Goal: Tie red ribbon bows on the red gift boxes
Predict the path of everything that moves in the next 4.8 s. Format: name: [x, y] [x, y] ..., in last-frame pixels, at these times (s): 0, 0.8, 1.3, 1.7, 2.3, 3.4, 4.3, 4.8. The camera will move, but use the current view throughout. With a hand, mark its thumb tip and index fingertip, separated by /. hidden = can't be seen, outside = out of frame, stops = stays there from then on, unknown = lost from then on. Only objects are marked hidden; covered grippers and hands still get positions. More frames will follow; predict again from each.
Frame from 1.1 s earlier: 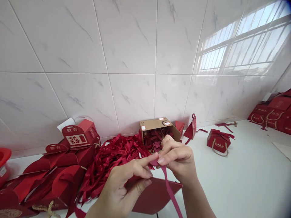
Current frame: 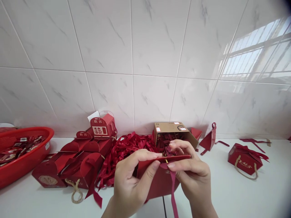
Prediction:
red pyramid-shaped gift box: [160, 177] [163, 170] [160, 174] [165, 171] [169, 176] [164, 175] [161, 179] [156, 180]
short red ribbon with metal tips: [173, 188] [182, 190] [173, 175] [181, 164] [178, 180] [181, 195] [175, 193] [171, 189]
left hand: [155, 163]/[159, 159] [165, 177]/[160, 181] [157, 175]/[153, 177] [161, 178]/[158, 185] [162, 182]/[160, 190] [161, 181]/[160, 187] [156, 180]/[156, 180] [155, 179]/[153, 173]
right hand: [169, 165]/[169, 170] [166, 184]/[169, 173] [184, 174]/[181, 168] [187, 155]/[183, 148] [172, 170]/[166, 164] [182, 194]/[170, 193] [167, 188]/[166, 169] [163, 184]/[161, 178]

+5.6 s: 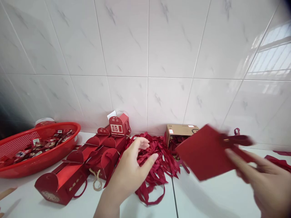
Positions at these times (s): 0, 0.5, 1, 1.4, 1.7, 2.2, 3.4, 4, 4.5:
red pyramid-shaped gift box: [210, 154] [269, 162] stops
red gift box with gold rope handle: [103, 162] [103, 162] [109, 162] [110, 165] [126, 169] outside hidden hidden hidden
left hand: [155, 154]/[150, 146] [127, 146]/[122, 141] [112, 152]/[110, 149] [112, 145]/[113, 150] [124, 151]/[126, 150] outside unknown
right hand: [216, 160]/[218, 155] [250, 151]/[255, 144] [247, 153]/[251, 145] [245, 153]/[248, 145] [233, 153]/[229, 146] outside unknown

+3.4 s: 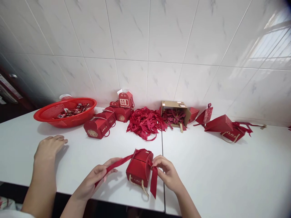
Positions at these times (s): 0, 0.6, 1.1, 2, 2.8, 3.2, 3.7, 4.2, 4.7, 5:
red gift box with gold rope handle: [140, 168] [141, 167] [133, 177] [129, 178] [139, 169] [142, 171] [143, 169] [146, 171] [144, 173] [143, 178]
left hand: [107, 167]/[104, 181] [90, 155]/[97, 145] [122, 133]/[123, 130] [133, 138]/[133, 136] [102, 161]/[101, 148] [127, 161]/[125, 160] [132, 159]/[128, 160] [141, 166]/[140, 179] [141, 165]/[149, 164] [144, 167]/[150, 171]
right hand: [156, 167]/[153, 168] [180, 154]/[181, 155] [163, 135]/[162, 137] [146, 147]/[137, 145] [182, 161]/[180, 163] [165, 161]/[167, 152] [156, 162]/[162, 163] [160, 159]/[158, 163] [148, 168]/[148, 170] [152, 174]/[151, 173]

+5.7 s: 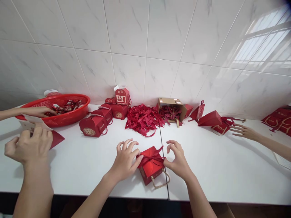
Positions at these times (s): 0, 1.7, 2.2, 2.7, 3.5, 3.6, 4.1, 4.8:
red gift box with gold rope handle: [151, 165] [220, 133] stops
left hand: [140, 156]/[138, 160] outside/[39, 106] unknown
right hand: [168, 161]/[168, 156] [158, 147]/[156, 138] [163, 143]/[153, 135] unknown

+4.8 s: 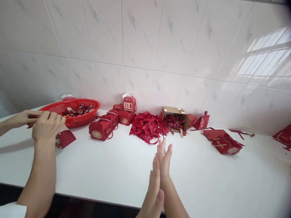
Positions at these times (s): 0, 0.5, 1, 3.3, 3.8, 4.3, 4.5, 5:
red gift box with red cord handle: [100, 130] [100, 130] [114, 138] [136, 155] [136, 155] [138, 156] [144, 169] [147, 173]
long red satin ribbon: hidden hidden [148, 144] [167, 177] [173, 180] [179, 182] [182, 183] [189, 189]
left hand: [73, 116]/[83, 110] [67, 118]/[71, 120] [117, 137]/[116, 132] [130, 173]/[120, 181] [114, 160]/[111, 167] [134, 155]/[140, 145] [136, 165]/[148, 156] [142, 171]/[151, 169]
right hand: [169, 147]/[163, 139] [122, 187]/[127, 166] [149, 150]/[146, 149] [212, 171]/[217, 186] unknown

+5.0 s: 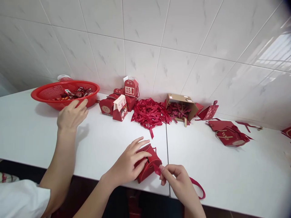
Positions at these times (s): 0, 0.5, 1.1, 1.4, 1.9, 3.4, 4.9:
red gift box with red cord handle: [148, 163] [148, 165] [147, 170] [146, 167] [144, 174] [148, 169] [151, 164]
long red satin ribbon: [193, 182] [194, 185] [160, 188] [167, 188] [178, 179] [154, 166] [153, 161]
left hand: [143, 159]/[152, 158] [145, 161]/[154, 162] [146, 158]/[153, 149] [137, 151]/[138, 148] [138, 155]/[138, 150] [125, 152]/[121, 158] [133, 158]/[127, 163]
right hand: [160, 164]/[161, 184] [156, 164]/[155, 182] [163, 171]/[158, 176] [181, 176]/[179, 189] [145, 153]/[150, 164] [167, 169]/[167, 179] [176, 163]/[176, 169]

